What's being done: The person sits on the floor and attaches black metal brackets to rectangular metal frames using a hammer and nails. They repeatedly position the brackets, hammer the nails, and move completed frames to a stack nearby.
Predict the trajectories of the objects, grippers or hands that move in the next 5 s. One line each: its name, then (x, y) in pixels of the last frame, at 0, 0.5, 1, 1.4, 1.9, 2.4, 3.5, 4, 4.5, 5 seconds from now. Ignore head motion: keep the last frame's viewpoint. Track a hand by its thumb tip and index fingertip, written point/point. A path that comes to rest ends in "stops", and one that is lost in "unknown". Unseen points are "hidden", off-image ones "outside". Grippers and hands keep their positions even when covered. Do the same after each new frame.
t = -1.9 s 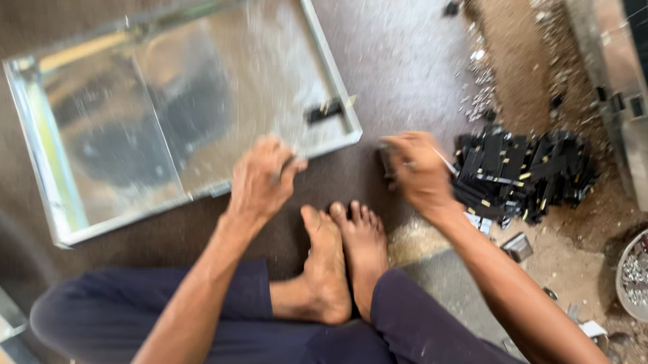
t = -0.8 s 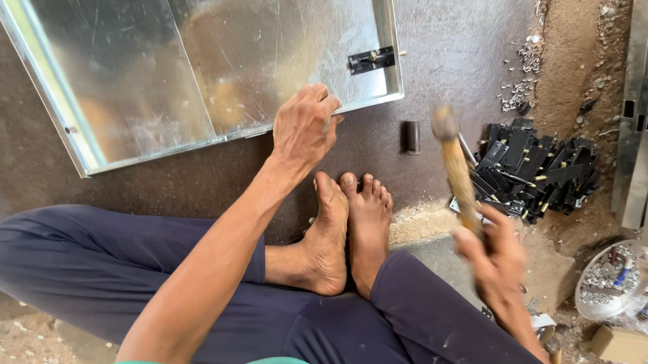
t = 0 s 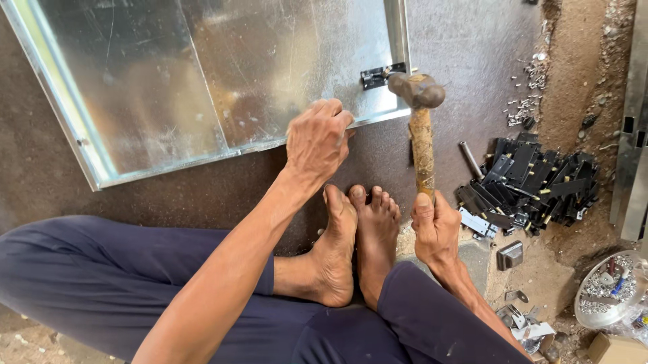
metal tray with black latches: (213, 63) (207, 57) (223, 52) (223, 52) (223, 52) (224, 43) (131, 26) (184, 57) (138, 89) (171, 90)
wooden-handled hammer: (422, 152) (412, 148) (427, 146) (413, 147) (512, 131) (472, 156) (453, 160) stops
black latch bracket: hidden hidden hidden hidden hidden hidden hidden hidden (523, 203) (509, 196)
left hand: (351, 126)/(347, 121) (354, 128)/(349, 120) (363, 65)/(354, 58) (349, 56)/(353, 59) (350, 58)/(355, 63) (382, 71)/(359, 53) (194, 220)/(167, 143) (257, 172)/(241, 158) (374, 200)/(370, 186) (448, 177)/(459, 173)
right hand: (423, 196)/(419, 214) (421, 193)/(418, 206) (435, 197)/(425, 210) (434, 196)/(423, 210) (466, 212)/(451, 211) (474, 201)/(472, 203) (337, 143)/(323, 128) (487, 180)/(523, 155) (513, 202)/(526, 198) (509, 195)/(519, 182)

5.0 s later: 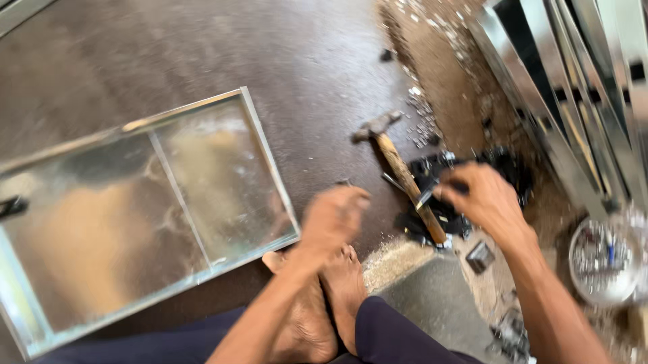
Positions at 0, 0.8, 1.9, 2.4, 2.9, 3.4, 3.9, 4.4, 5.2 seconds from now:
wooden-handled hammer: (403, 177) (403, 177) (403, 177) (403, 177) (403, 177) (403, 177) (397, 141) (319, 138) (474, 100)
black latch bracket: (437, 192) (432, 205) (211, 142) (209, 128) (215, 126) (220, 125) (219, 124) (222, 132) (225, 126)
left hand: (366, 202)/(374, 195) (421, 210)/(418, 202) (212, 151)/(201, 131) (211, 142)/(204, 128) (215, 137)/(207, 126) (222, 132)/(214, 126) (222, 136)/(212, 133) (217, 139)/(212, 139) (377, 192)/(382, 189)
right hand: (435, 192)/(442, 177) (443, 207)/(451, 186) (387, 101)/(394, 103) (248, 111)/(228, 84) (239, 138)/(246, 130) (308, 148)/(318, 125) (379, 179)/(381, 175) (310, 163)/(325, 167) (437, 151)/(431, 175)

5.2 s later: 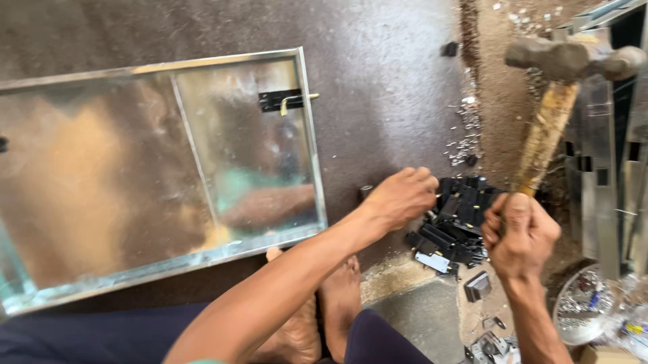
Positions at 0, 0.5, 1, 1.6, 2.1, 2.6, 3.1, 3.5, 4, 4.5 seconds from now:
metal tray with black latches: (147, 174) (147, 174) (147, 174) (147, 174) (147, 174) (147, 174) (147, 174) (147, 174) (147, 174) (153, 186)
wooden-handled hammer: (544, 136) (403, 184) (408, 121) (419, 168) (420, 184) (420, 158) (464, 97) (389, 169) (435, 232) (435, 232)
black latch bracket: (281, 100) (281, 100) (281, 100) (281, 100) (281, 100) (281, 100) (281, 100) (281, 100) (320, 90) (309, 108)
steel rod punch: (430, 192) (293, 69) (306, 73) (334, 89) (445, 50) stops
short steel cylinder: (367, 192) (367, 192) (367, 192) (367, 192) (378, 151) (302, 76) (298, 63) (290, 54) (431, 167) (431, 167)
left hand: (417, 205)/(423, 203) (296, 75)/(301, 66) (292, 79)/(307, 70) (318, 102)/(337, 92) (365, 154)/(375, 140) (284, 73)/(298, 58) (287, 69)/(301, 52) (281, 64)/(288, 37) (304, 105)/(308, 83) (237, 280)/(216, 276)
right hand: (517, 193)/(493, 211) (410, 225)/(405, 238) (452, 170)/(458, 170) (422, 213)/(422, 231) (426, 219)/(433, 234) (421, 201)/(413, 219) (440, 198)/(415, 200) (392, 208)/(393, 212) (475, 139)/(482, 131) (382, 182)/(378, 168)

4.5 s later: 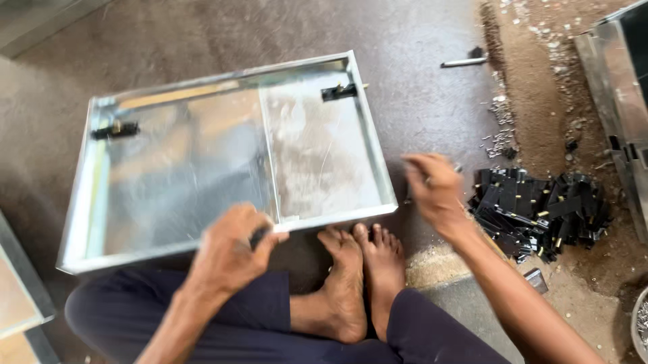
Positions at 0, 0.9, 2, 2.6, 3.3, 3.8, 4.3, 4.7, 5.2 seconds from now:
metal tray with black latches: (228, 162) (259, 148) stops
wooden-handled hammer: (481, 233) (485, 202) (415, 139) (409, 132) (399, 138) (400, 131) (397, 123) (392, 125) (444, 67)
black latch bracket: (339, 92) (337, 79) (311, 59) stops
left hand: (284, 234)/(268, 231) (317, 221)/(302, 217) (345, 80)/(322, 39) (341, 85)/(314, 59) (342, 90)/(314, 57) (343, 93)/(315, 43) (342, 87)/(315, 45) (342, 82)/(316, 42) (342, 78)/(316, 44)
right hand: (415, 169)/(411, 156) (480, 221)/(506, 209) (413, 173)/(418, 196) (409, 166)/(413, 190) (402, 171)/(406, 191) (403, 165)/(404, 186) (404, 164)/(402, 184) (407, 160)/(406, 176) (447, 141)/(431, 148)

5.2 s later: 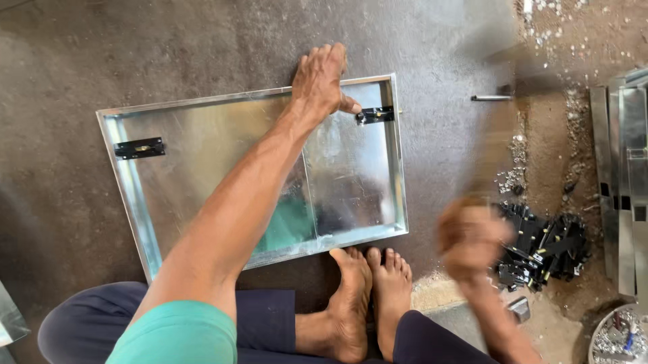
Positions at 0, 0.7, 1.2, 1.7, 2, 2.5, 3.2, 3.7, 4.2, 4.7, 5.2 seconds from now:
metal tray with black latches: (261, 175) (245, 185) (194, 279) outside outside hidden hidden outside stops
plain metal tray: hidden hidden hidden hidden hidden hidden outside (209, 187) (188, 157) (213, 165) (187, 164)
wooden-handled hammer: (491, 152) (454, 215) (429, 251) (429, 251) (429, 251) (429, 251) (429, 251) (429, 251) (419, 232) (205, 175) (142, 185)
black latch bracket: (375, 115) (370, 123) (293, 310) hidden hidden hidden hidden hidden hidden hidden hidden
left hand: (361, 114)/(341, 73) (361, 119)/(344, 103) (229, 274)/(236, 265) outside outside unknown
right hand: (482, 226)/(457, 223) (453, 255)/(467, 245) (354, 293)/(344, 275) (326, 300)/(320, 286) (337, 284)/(331, 274) outside (368, 322)/(370, 303) (307, 292)/(289, 266) (426, 253)/(441, 248) (257, 164)/(248, 142) (193, 197)/(213, 181)

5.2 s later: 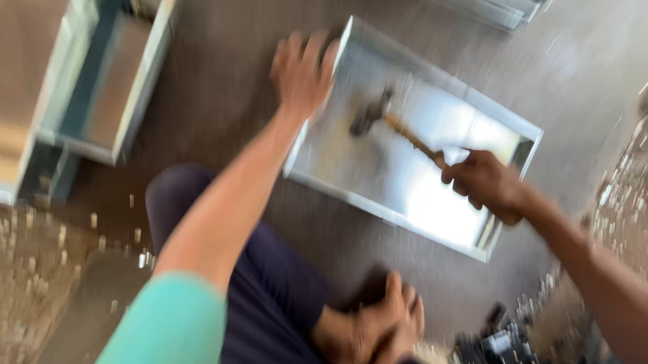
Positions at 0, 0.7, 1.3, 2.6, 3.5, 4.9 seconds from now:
plain metal tray: (410, 142) (426, 152) (443, 164) (430, 179) (449, 174) (446, 213)
wooden-handled hammer: (413, 140) (483, 306) outside (585, 256) (599, 332) outside
left hand: (336, 71)/(323, 54) (408, 121)/(409, 107) (459, 270)/(442, 252) (529, 164)/(524, 159) (497, 218)/(514, 196) (442, 298)/(442, 279)
right hand: (440, 168)/(435, 165) (478, 350)/(501, 319) outside (577, 259)/(552, 249) (598, 341)/(576, 318) outside

